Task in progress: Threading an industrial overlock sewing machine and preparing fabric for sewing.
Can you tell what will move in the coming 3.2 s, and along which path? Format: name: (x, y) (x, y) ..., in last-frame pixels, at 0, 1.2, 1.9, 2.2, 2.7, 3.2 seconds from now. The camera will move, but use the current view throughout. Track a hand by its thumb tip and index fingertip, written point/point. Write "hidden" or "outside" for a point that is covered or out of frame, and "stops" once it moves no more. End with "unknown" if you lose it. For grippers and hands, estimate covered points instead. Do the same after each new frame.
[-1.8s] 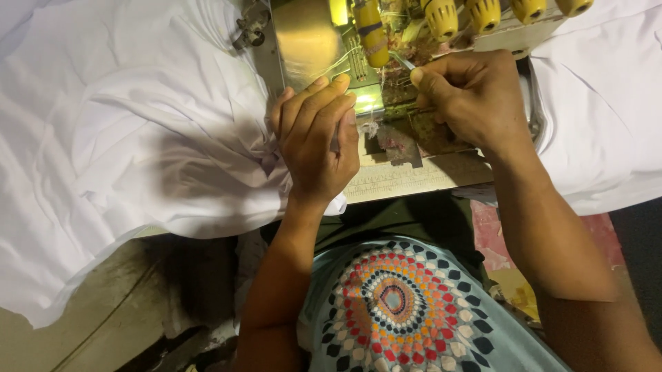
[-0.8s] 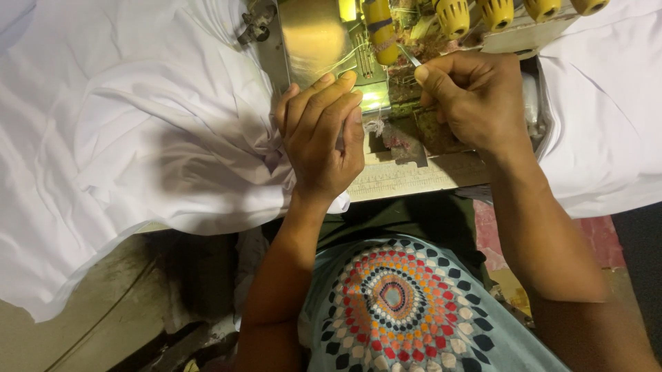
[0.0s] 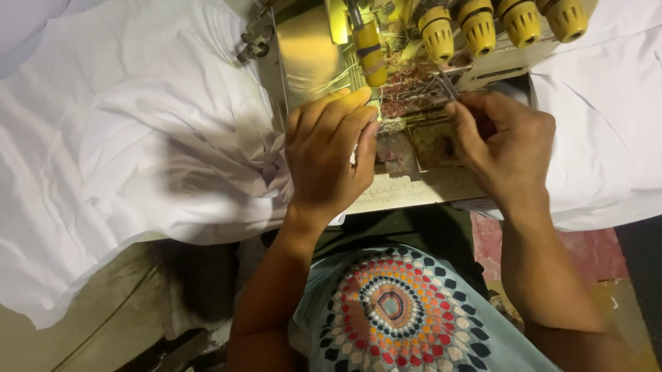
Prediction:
metal tweezers: (450, 90) (411, 84) (408, 81) (415, 81) (422, 138) (430, 98)
white sewing threads: (336, 79) (336, 79) (389, 62) (396, 63) (399, 77) (401, 89)
left hand: (372, 117)/(373, 112) (364, 114)/(370, 116) (370, 108)/(370, 111) (368, 107)/(369, 111) (398, 122)/(400, 109) (420, 150)/(420, 167)
right hand: (453, 105)/(458, 105) (418, 98)/(416, 111) (413, 89)/(415, 113) (420, 92)/(417, 107) (442, 147)/(437, 145) (429, 112)/(436, 105)

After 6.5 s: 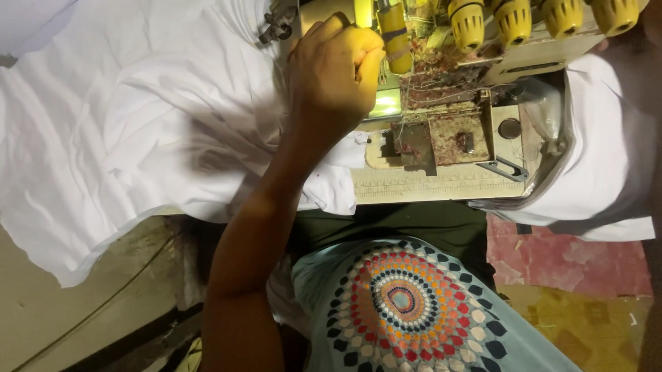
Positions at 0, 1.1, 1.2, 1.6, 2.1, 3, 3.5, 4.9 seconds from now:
metal tweezers: hidden hidden hidden (446, 77) (451, 70) (550, 95) (449, 74) (464, 99)
white sewing threads: (387, 55) (334, 73) (341, 75) (342, 82) (341, 85) (295, 112) (291, 110) (436, 104)
left hand: (354, 56)/(346, 81) (221, 75)/(229, 92) (219, 87)/(224, 95) (243, 119)/(246, 116) (250, 121)/(249, 119) (102, 233)/(141, 221) (56, 210)/(61, 227) (464, 169)/(463, 173)

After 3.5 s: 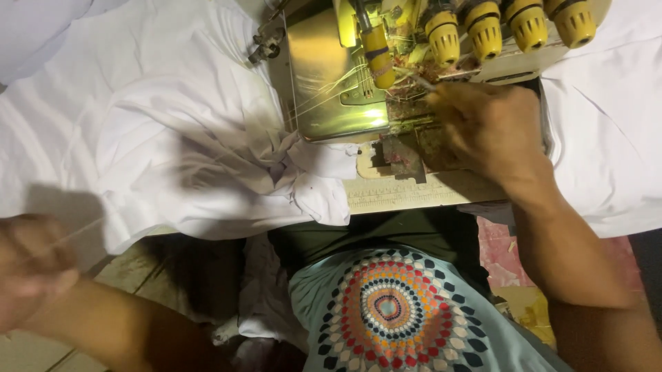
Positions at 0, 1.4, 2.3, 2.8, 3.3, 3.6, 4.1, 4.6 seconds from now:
metal tweezers: (426, 85) (441, 108) (494, 134) (547, 149) (492, 121) (458, 104) (417, 98) (591, 187)
white sewing threads: (279, 124) (414, 113) (395, 137) (467, 94) (391, 132) (406, 128) (380, 104) (438, 129)
left hand: (43, 232)/(48, 249) (444, 173)/(444, 176) (402, 177)/(403, 185) (405, 186)/(404, 194) (410, 181)/(414, 185) (406, 184)/(415, 189) (382, 186)/(388, 188) (403, 165)/(409, 153)
right hand: (433, 97)/(452, 115) (424, 112)/(425, 101) (492, 96)/(490, 98) (614, 134)/(612, 161) (585, 161)/(569, 164) (430, 90)/(425, 78) (406, 82)/(413, 93) (531, 202)/(527, 210)

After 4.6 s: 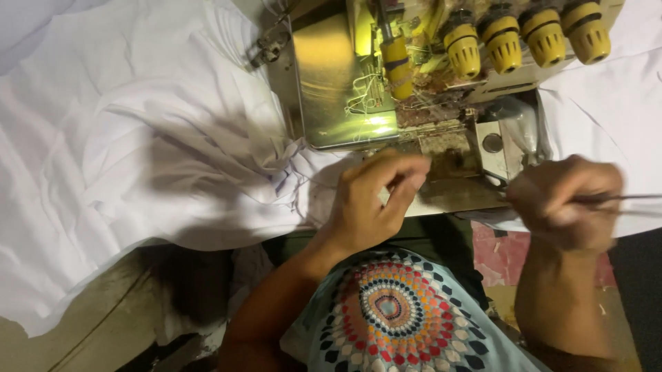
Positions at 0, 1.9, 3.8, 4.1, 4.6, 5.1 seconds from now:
metal tweezers: (610, 198) hidden (526, 117) (555, 118) (567, 120) (446, 166)
white sewing threads: (455, 139) (428, 117) (432, 95) (439, 92) (449, 91) (423, 105)
left hand: (419, 175)/(425, 162) (437, 177)/(444, 163) (375, 178)/(370, 169) (401, 138)/(406, 138) (384, 171)/(387, 180) (407, 145)/(408, 147)
right hand: (549, 212)/(544, 221) (567, 228)/(554, 237) (471, 104)/(475, 112) (494, 107)/(496, 118) (510, 97)/(510, 106) (421, 150)/(415, 147)

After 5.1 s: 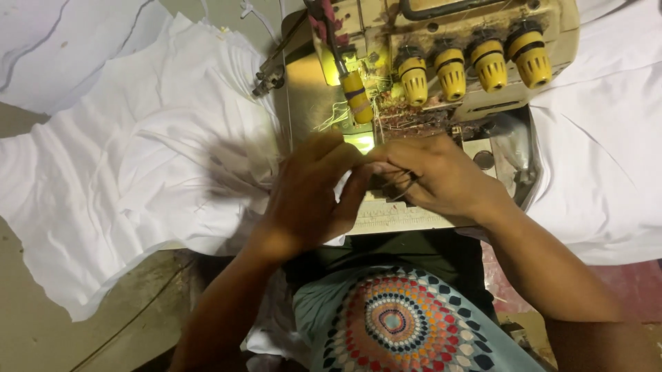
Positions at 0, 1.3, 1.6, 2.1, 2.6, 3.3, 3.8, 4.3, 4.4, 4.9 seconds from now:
metal tweezers: (403, 184) hidden (393, 221) (397, 216) (377, 200) (349, 204) (369, 224) (379, 186) (425, 178) (420, 192)
white sewing threads: (379, 129) (372, 166) (364, 186) (351, 168) (319, 164) (297, 173) (344, 182) (357, 183) (351, 176) (337, 180)
left hand: (365, 165)/(366, 166) (422, 266)/(437, 268) (358, 200)/(342, 206) (322, 164)/(309, 175) (291, 170)/(294, 180) (270, 196)/(275, 203) (314, 201)/(335, 200) (232, 168)/(238, 161) (186, 172)/(199, 167) (319, 260)/(345, 259)
right hand: (379, 169)/(376, 166) (425, 219)/(395, 195) (381, 205)/(369, 198) (381, 184)/(388, 195) (351, 188)/(344, 152) (325, 199)/(316, 157) (347, 196)/(363, 198) (380, 177)/(375, 165) (440, 184)/(409, 142) (357, 257)/(357, 226)

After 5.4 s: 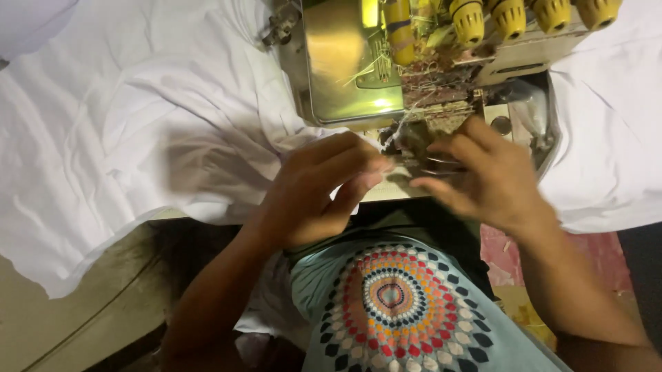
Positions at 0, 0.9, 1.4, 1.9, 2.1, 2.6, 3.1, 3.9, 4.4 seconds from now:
metal tweezers: (445, 165) (443, 89) (459, 85) (489, 100) (461, 129) (516, 113) (502, 137) (457, 157) (490, 131)
white sewing threads: (403, 122) (395, 125) (401, 97) (358, 80) (363, 75) (426, 147) (421, 150) (358, 59) (365, 65)
hinged sewing machine front cover: (447, 134) (447, 134) (447, 134) (447, 134) (447, 134) (447, 134) (447, 134) (445, 134) (460, 121)
left hand: (376, 170)/(390, 166) (376, 163)/(387, 162) (366, 145)/(372, 127) (185, 94)/(205, 94) (240, 101)/(243, 102) (376, 117)/(384, 105) (291, 57)/(296, 68) (331, 64)/(329, 70) (366, 116)/(365, 125)
right hand: (415, 181)/(431, 145) (439, 112)/(439, 84) (459, 98)/(467, 105) (485, 124)/(486, 109) (425, 123)/(417, 105) (461, 128)/(467, 131) (457, 158)/(452, 164) (447, 155)/(443, 126) (491, 127)/(504, 120)

